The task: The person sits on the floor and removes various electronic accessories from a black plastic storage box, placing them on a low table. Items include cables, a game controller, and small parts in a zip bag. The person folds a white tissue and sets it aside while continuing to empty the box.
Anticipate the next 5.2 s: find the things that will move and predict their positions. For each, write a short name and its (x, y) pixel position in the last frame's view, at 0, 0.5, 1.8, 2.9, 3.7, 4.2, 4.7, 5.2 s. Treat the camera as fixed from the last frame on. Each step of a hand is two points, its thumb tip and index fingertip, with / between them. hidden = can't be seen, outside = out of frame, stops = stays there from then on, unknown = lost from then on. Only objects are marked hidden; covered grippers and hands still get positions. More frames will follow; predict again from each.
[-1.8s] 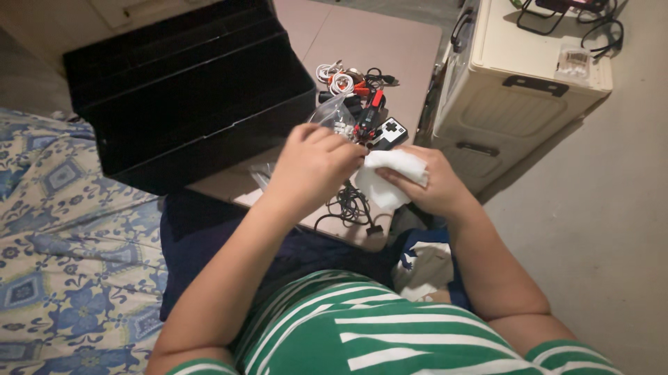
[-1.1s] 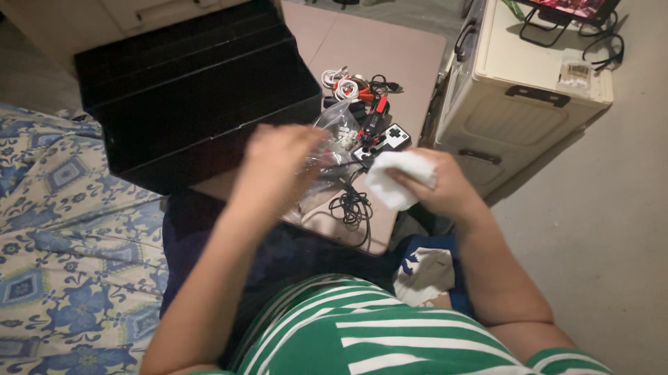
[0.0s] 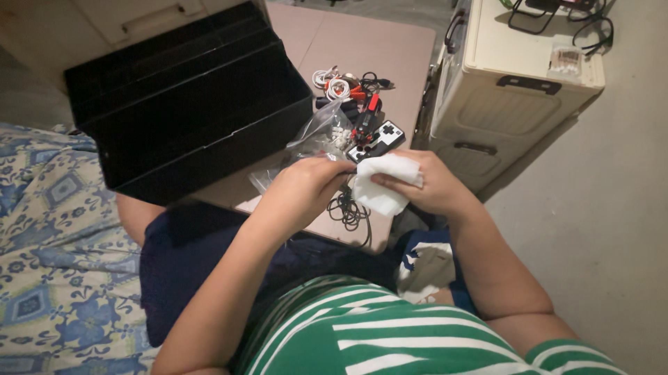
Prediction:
white tissue: (384, 178) (378, 181) (419, 144) (386, 177) (399, 159) (378, 177) (391, 165) (384, 177)
left hand: (344, 181)/(350, 169) (345, 183)/(348, 171) (345, 169)/(344, 163) (338, 166)/(336, 160) (332, 167)/(334, 159) (351, 178)/(356, 168) (344, 164)/(342, 157) (343, 165)/(341, 160)
right hand: (379, 183)/(374, 171) (374, 186)/(371, 175) (417, 140)/(415, 127) (384, 177)/(380, 161) (397, 154)/(398, 142) (380, 169)/(378, 161) (394, 155)/(395, 149) (386, 169)/(385, 159)

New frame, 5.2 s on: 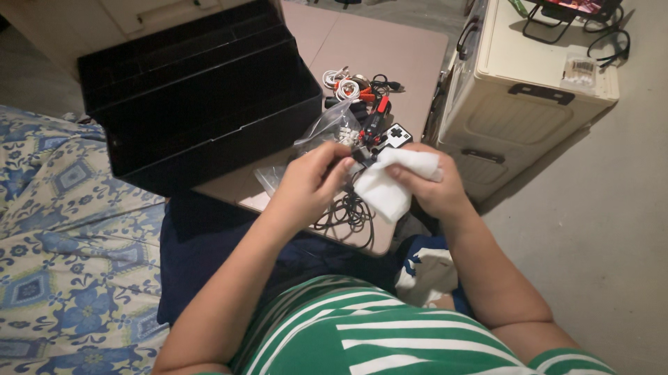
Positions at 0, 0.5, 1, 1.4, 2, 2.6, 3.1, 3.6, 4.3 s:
white tissue: (390, 179) (384, 180) (383, 189) (389, 177) (394, 173) (389, 147) (380, 172) (377, 176) (373, 184)
left hand: (351, 166)/(348, 160) (350, 167)/(350, 162) (360, 187)/(363, 177) (356, 182)/(355, 176) (365, 166)/(372, 154) (334, 145)/(334, 132) (370, 168)/(354, 144) (364, 166)/(348, 159) (362, 177)/(352, 158)
right hand: (392, 171)/(391, 161) (387, 171)/(388, 162) (377, 190)/(373, 176) (389, 171)/(387, 162) (391, 152)/(382, 153) (403, 144)/(402, 139) (383, 174)/(386, 162) (388, 183)/(391, 157) (379, 183)/(375, 161)

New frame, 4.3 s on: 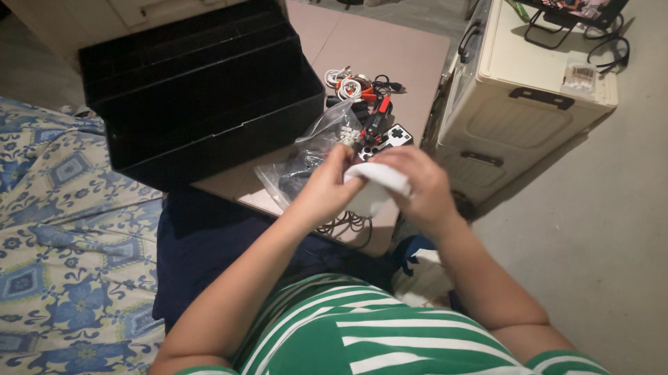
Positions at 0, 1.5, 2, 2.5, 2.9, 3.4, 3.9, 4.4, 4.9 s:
white tissue: (374, 184) (376, 175) (383, 171) (361, 189) (362, 189) (374, 172) (387, 167) (395, 144) (391, 167)
black cable with plug: (351, 222) (355, 211) (355, 214) (355, 218) (358, 220) (358, 210) stops
left hand: (363, 177)/(353, 158) (363, 177)/(374, 143) (373, 169)/(365, 154) (314, 134)/(322, 133) (333, 138)/(348, 130) (316, 136)/(333, 126) (365, 184)/(368, 172) (360, 178)/(366, 170) (369, 186)/(371, 181)
right hand: (380, 183)/(377, 161) (377, 170)/(371, 151) (370, 173)/(369, 165) (358, 190)/(355, 180) (362, 187)/(357, 178) (383, 162)/(373, 159) (387, 167)/(381, 160) (401, 153)/(396, 134) (391, 167)/(386, 153)

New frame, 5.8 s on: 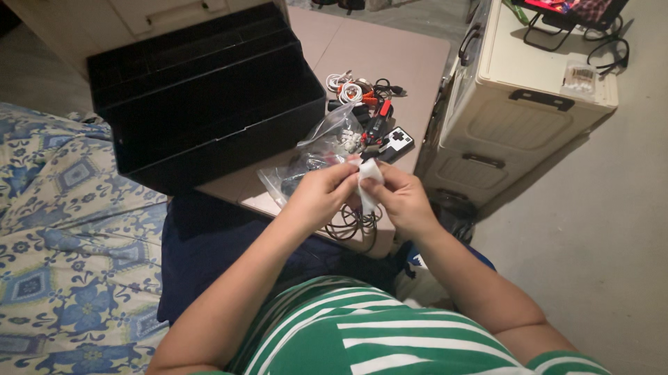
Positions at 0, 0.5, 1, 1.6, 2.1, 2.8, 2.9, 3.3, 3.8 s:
white tissue: (368, 183) (374, 189) (372, 190) (376, 197) (371, 195) (367, 195) (366, 199) (374, 198) (395, 188)
black cable with plug: (352, 220) (355, 221) (353, 223) (352, 224) (355, 226) (355, 228) (355, 229) (357, 225) (358, 208)
left hand: (358, 178)/(365, 172) (367, 197)/(360, 202) (369, 180)/(366, 156) (364, 171)/(374, 158) (353, 158)/(362, 148) (359, 174)/(365, 159) (359, 176)/(363, 162) (358, 178)/(363, 168) (292, 144)/(292, 134)
right hand: (366, 183)/(355, 177) (369, 177)/(359, 173) (368, 183)/(361, 171) (387, 175)/(360, 180) (386, 167)/(359, 168) (371, 179)/(355, 186) (368, 183)/(354, 186) (369, 186)/(357, 186) (387, 177)/(380, 183)

